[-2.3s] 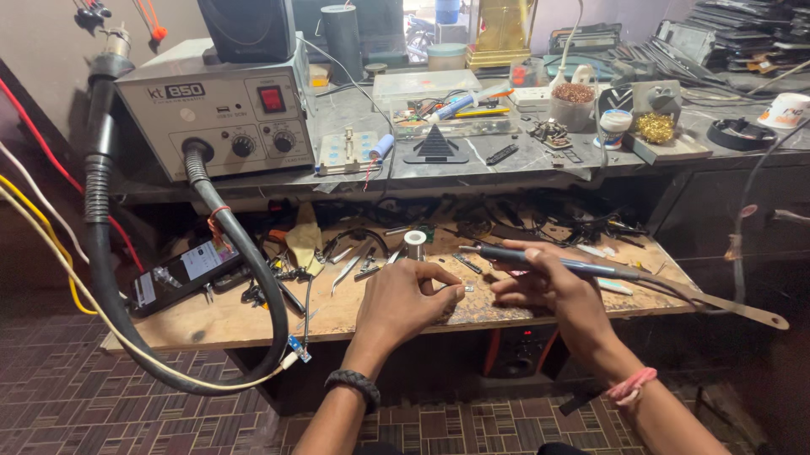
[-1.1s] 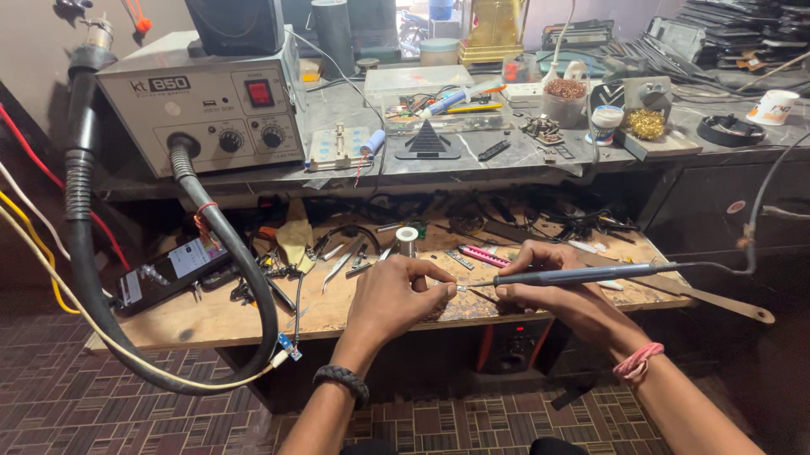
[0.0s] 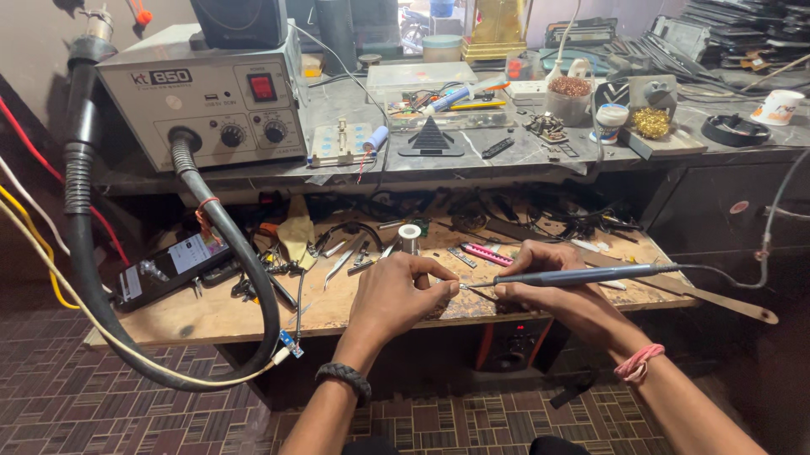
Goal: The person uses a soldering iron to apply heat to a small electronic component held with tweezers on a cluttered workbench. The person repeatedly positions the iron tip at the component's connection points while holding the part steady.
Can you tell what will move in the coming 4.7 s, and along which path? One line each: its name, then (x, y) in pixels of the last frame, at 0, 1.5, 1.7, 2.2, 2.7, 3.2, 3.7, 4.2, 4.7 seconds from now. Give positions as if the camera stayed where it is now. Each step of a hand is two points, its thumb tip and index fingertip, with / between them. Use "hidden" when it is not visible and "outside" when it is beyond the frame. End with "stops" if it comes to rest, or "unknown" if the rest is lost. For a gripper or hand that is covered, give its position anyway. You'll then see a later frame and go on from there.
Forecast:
blue-grey soldering iron: (572, 276) (586, 261) (585, 258) (576, 269) (573, 273) stops
right hand: (501, 288)/(508, 284) (531, 250)/(519, 245) (524, 240)/(510, 250) (515, 276)/(511, 265) (511, 282)/(508, 271) stops

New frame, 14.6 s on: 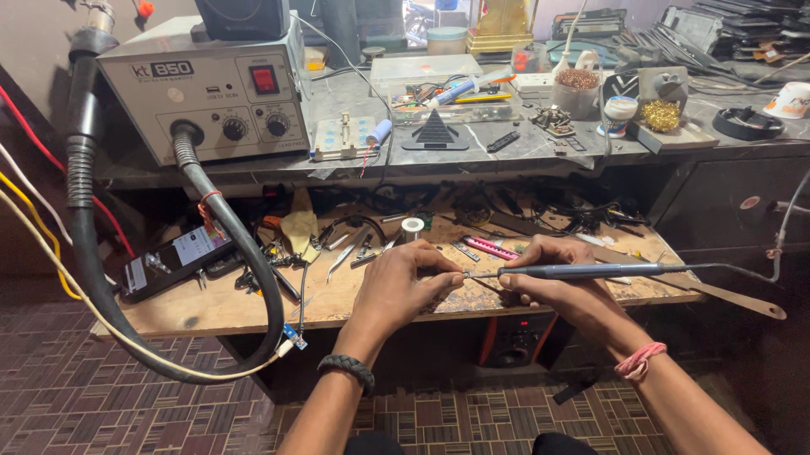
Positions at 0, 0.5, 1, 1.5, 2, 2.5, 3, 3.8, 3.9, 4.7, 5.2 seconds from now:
blue-grey soldering iron: (576, 270) (577, 269) (575, 269) (574, 268) (575, 268) (575, 269) (575, 270) (580, 260) (584, 258) (592, 237) (575, 264)
right hand: (504, 277)/(513, 273) (505, 275)/(510, 270) (505, 276)/(512, 270) (503, 276)/(512, 271) (504, 276)/(511, 269) (504, 275)/(512, 269) (504, 275)/(511, 270) (508, 262)/(516, 261) (509, 258)/(518, 257) (512, 249)/(525, 258) (504, 271)/(510, 267)

